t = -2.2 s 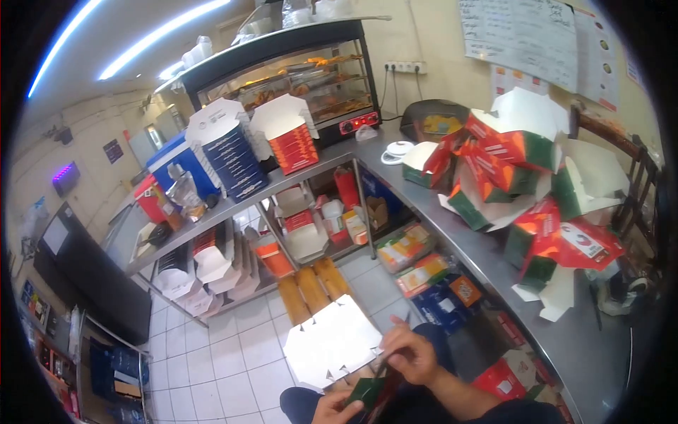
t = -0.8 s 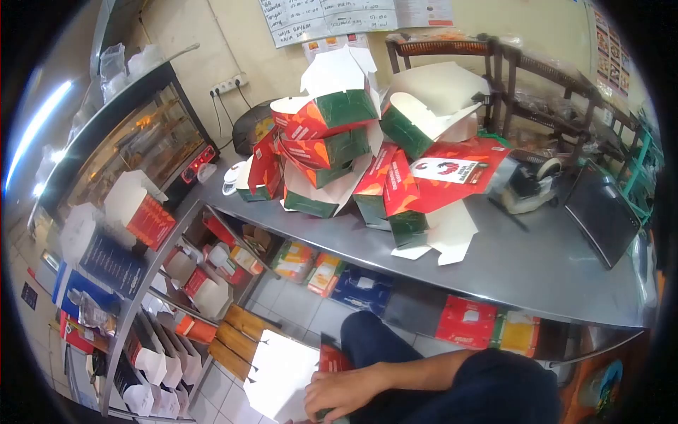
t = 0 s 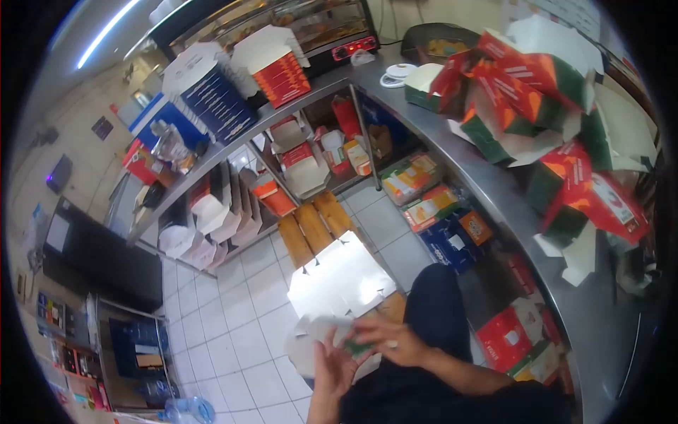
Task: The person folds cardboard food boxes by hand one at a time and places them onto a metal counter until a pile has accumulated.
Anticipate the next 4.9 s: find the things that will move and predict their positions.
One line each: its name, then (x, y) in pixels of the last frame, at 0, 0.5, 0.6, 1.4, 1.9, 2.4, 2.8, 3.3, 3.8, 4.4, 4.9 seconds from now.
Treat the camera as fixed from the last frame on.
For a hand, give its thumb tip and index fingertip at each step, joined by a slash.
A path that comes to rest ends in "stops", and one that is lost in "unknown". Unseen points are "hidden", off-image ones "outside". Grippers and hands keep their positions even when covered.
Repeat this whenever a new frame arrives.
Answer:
red and green cardboard food box: (334, 348) (329, 341) (333, 342) (351, 343) (342, 342) (524, 15) (545, 59) stops
red and green cardboard food box: hidden hidden hidden hidden (346, 288) (340, 286) hidden hidden hidden hidden (345, 338)
left hand: (323, 338)/(342, 327) (315, 340)/(327, 330) (319, 353)/(333, 340) (331, 362)/(333, 358) (317, 355)/(314, 357) (370, 313)/(357, 291) (347, 297)/(346, 297) (370, 362)/(369, 349) (358, 357)/(347, 330) (356, 356)/(351, 340) (359, 359)/(340, 328)
right hand: (376, 343)/(360, 336) (369, 360)/(354, 345) (366, 365)/(353, 345) (367, 325)/(359, 306) (354, 369)/(343, 342) unknown

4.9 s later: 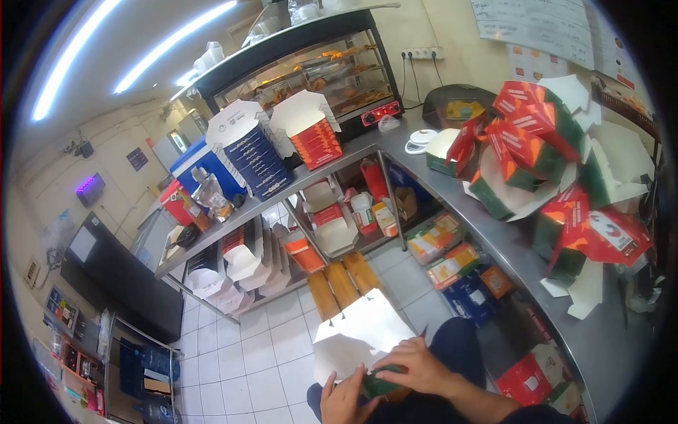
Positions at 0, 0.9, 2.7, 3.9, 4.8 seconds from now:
red and green cardboard food box: (369, 371) (348, 370) (388, 368) (633, 180) (633, 180)
red and green cardboard food box: hidden hidden (380, 330) (378, 337) (395, 399)
left hand: (378, 397)/(363, 367) (351, 367)/(359, 361) (339, 376)/(342, 374) (365, 348)/(363, 346) (395, 398)/(397, 381)
right hand: (381, 377)/(377, 369) (381, 390)/(369, 385) (375, 392)/(376, 372) (420, 364)/(417, 340) (395, 405)/(396, 392)

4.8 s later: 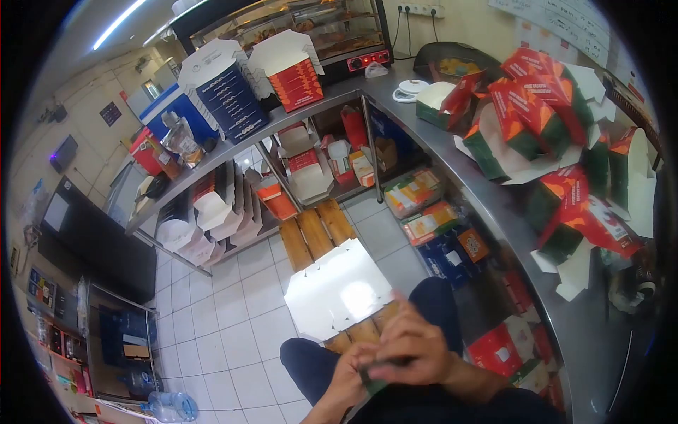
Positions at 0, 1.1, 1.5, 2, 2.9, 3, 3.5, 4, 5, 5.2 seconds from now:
red and green cardboard food box: (379, 371) (360, 357) (361, 356) (357, 355) (360, 317) (350, 329) (345, 325) (339, 339) (383, 339) (382, 333)
left hand: (375, 365)/(377, 344) (365, 377)/(359, 345) (358, 374)/(350, 335) (362, 372)/(343, 342) (371, 366)/(355, 338) (342, 352)/(346, 329) (316, 329)/(327, 321) (323, 352)/(338, 338) (321, 358)/(320, 361) (324, 344)/(319, 355)
right hand: (380, 378)/(382, 363) (376, 368)/(373, 361) (370, 368)/(368, 361) (367, 363)/(367, 356) (401, 316)/(398, 298) (386, 337)/(372, 322) (367, 362)/(351, 351) (349, 369)/(345, 346) (373, 322)/(366, 305) (370, 326)/(370, 312)

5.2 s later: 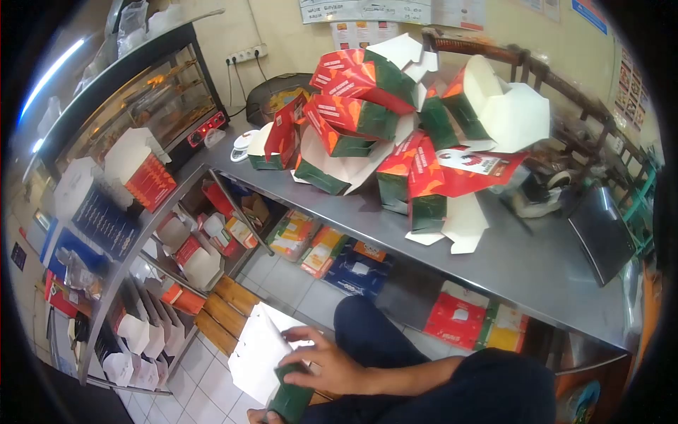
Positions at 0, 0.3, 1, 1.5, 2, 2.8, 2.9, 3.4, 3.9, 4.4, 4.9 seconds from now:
red and green cardboard food box: (288, 384) (288, 390) (432, 37) (313, 317) stops
red and green cardboard food box: hidden (265, 343) (273, 353) (272, 351) (314, 394) (302, 371) (300, 369) (290, 400) (281, 376) (275, 402) (271, 405)
left hand: (269, 409)/(274, 419) (273, 415)/(272, 419) (307, 363)/(290, 352) (271, 379)/(272, 373) (303, 397)/(305, 389) (304, 409)/(299, 401) (298, 404)/(296, 398) (312, 411)/(290, 398) (308, 416)/(284, 397) (262, 405)/(265, 394) (275, 413)/(280, 396)
right hand: (290, 379)/(283, 366) (301, 409)/(280, 393) (404, 227)/(450, 178) (306, 368)/(290, 332) (311, 396)/(287, 373) (305, 380)/(296, 370) (301, 370)/(294, 361) (316, 410)/(310, 402) (310, 344)/(310, 331) (308, 400)/(288, 403) (310, 411)/(291, 396)

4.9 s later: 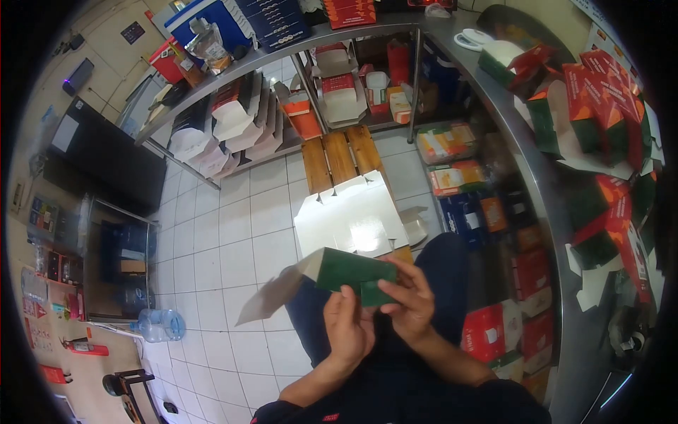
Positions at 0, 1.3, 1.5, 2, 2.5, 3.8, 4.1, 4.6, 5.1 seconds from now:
red and green cardboard food box: (413, 226) (413, 226) hidden hidden hidden (414, 361) (568, 415) (624, 352) outside
red and green cardboard food box: (341, 278) (356, 265) (367, 256) (362, 211) (387, 177) (482, 200) hidden hidden (615, 379)
left hand: (341, 290)/(361, 276) (338, 267)/(332, 276) (347, 258)/(339, 265) (376, 235)/(367, 224) (392, 211)/(391, 191) (383, 270)/(373, 240) stops
right hand: (376, 315)/(373, 286) (386, 234)/(385, 219) (383, 226)/(390, 214) (393, 243)/(391, 208) (410, 194)/(405, 173) (497, 322)/(507, 307) unknown

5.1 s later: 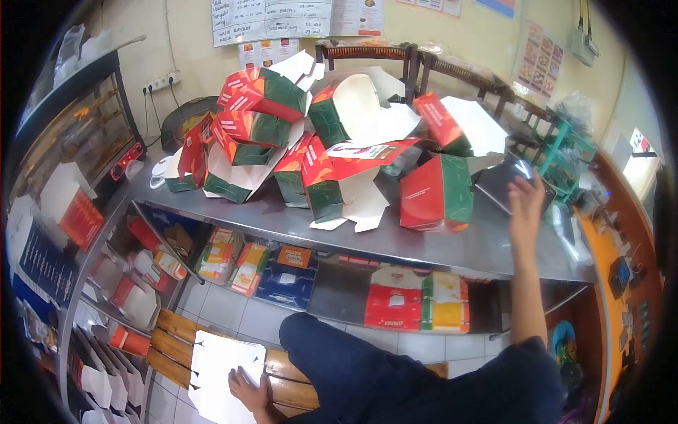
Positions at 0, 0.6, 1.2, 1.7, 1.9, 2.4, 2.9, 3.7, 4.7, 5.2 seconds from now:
red and green cardboard food box: (438, 193) (438, 193) (438, 193) (438, 193) (438, 193) (438, 193) (500, 258) (534, 193) (499, 230) hidden
red and green cardboard food box: (226, 376) (221, 367) (293, 419) (293, 410) (292, 406) (280, 381) (281, 375) (289, 394) (279, 392) (290, 412)
left hand: (265, 377)/(238, 370) (218, 390)/(218, 387) (279, 423)/(282, 413) (275, 423)/(269, 402) (276, 414)/(272, 400) (448, 280)/(420, 249) (485, 262)/(476, 245) (517, 180)/(525, 145) (290, 405)/(277, 394) (287, 415)/(292, 398)
right hand: (508, 195)/(528, 170) (303, 368)/(291, 332) (283, 395)/(272, 388) (290, 384)/(280, 374) (285, 383)/(279, 372) (270, 355)/(266, 339) (265, 338)/(263, 326) (285, 353)/(287, 341) (270, 381)/(264, 367) (264, 419)/(251, 402)

